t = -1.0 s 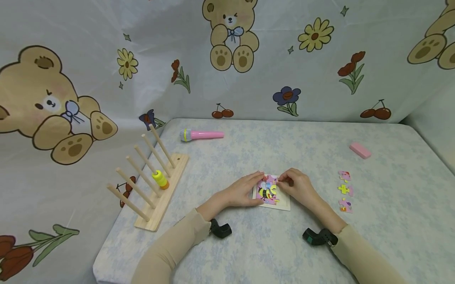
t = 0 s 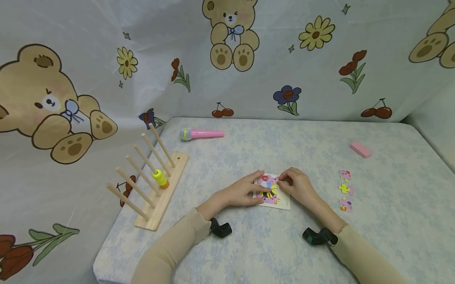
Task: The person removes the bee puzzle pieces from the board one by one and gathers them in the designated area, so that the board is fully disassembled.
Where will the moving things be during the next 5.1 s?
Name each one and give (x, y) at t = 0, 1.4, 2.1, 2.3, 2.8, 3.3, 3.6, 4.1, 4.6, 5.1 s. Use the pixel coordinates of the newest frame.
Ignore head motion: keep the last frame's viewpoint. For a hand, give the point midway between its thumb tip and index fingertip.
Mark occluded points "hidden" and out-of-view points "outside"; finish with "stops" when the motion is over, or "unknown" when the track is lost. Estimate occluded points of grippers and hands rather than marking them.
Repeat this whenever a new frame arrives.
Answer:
pink and white puzzle piece: (272, 179) (272, 180) (272, 180) (272, 179) (272, 179) (272, 178) (272, 178) (272, 177) (279, 169) (323, 155)
right hand: (283, 183) (281, 182) (282, 183) (281, 183) (281, 184) (282, 182) (282, 181) (282, 180) (291, 173) (333, 160)

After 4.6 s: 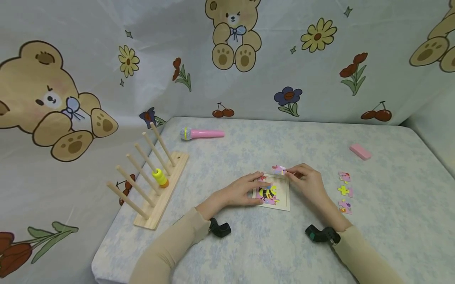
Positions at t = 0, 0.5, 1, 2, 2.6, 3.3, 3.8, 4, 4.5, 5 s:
pink and white puzzle piece: (279, 170) (323, 156) (328, 169) (323, 173) stops
right hand: (291, 174) (333, 162) (340, 173) (334, 175) (300, 174) (275, 188) stops

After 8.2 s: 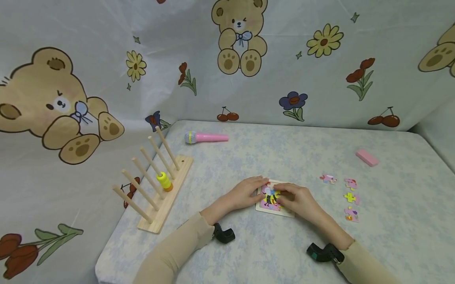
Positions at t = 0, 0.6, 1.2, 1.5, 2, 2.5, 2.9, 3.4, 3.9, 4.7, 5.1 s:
blue-winged striped bee puzzle piece: (274, 195) (275, 194) (289, 181) (316, 182) (331, 195) stops
right hand: (279, 194) (280, 193) (294, 180) (321, 181) (336, 194) (335, 194) (336, 193) (298, 199) (282, 208) stops

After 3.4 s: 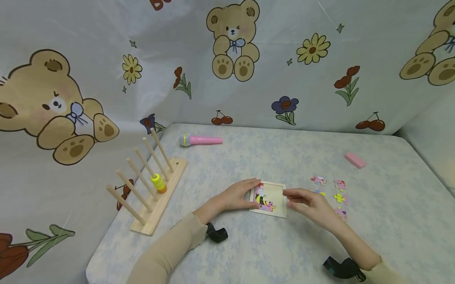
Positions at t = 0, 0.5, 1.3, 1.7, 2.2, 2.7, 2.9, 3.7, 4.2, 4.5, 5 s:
pink puzzle piece with bee belly: (267, 207) (267, 207) (266, 207) (267, 207) (268, 207) (268, 206) (268, 206) (278, 199) (314, 208) (319, 211) (319, 210)
right hand: (290, 199) (274, 208) (273, 208) (272, 207) (273, 207) (273, 208) (273, 208) (285, 201) (321, 210) (324, 213) (309, 192)

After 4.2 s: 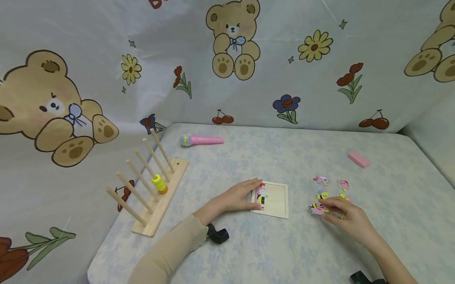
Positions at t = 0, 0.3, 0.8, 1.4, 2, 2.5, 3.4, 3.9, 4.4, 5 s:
right hand: (323, 210) (327, 213) (312, 193) (268, 186) stops

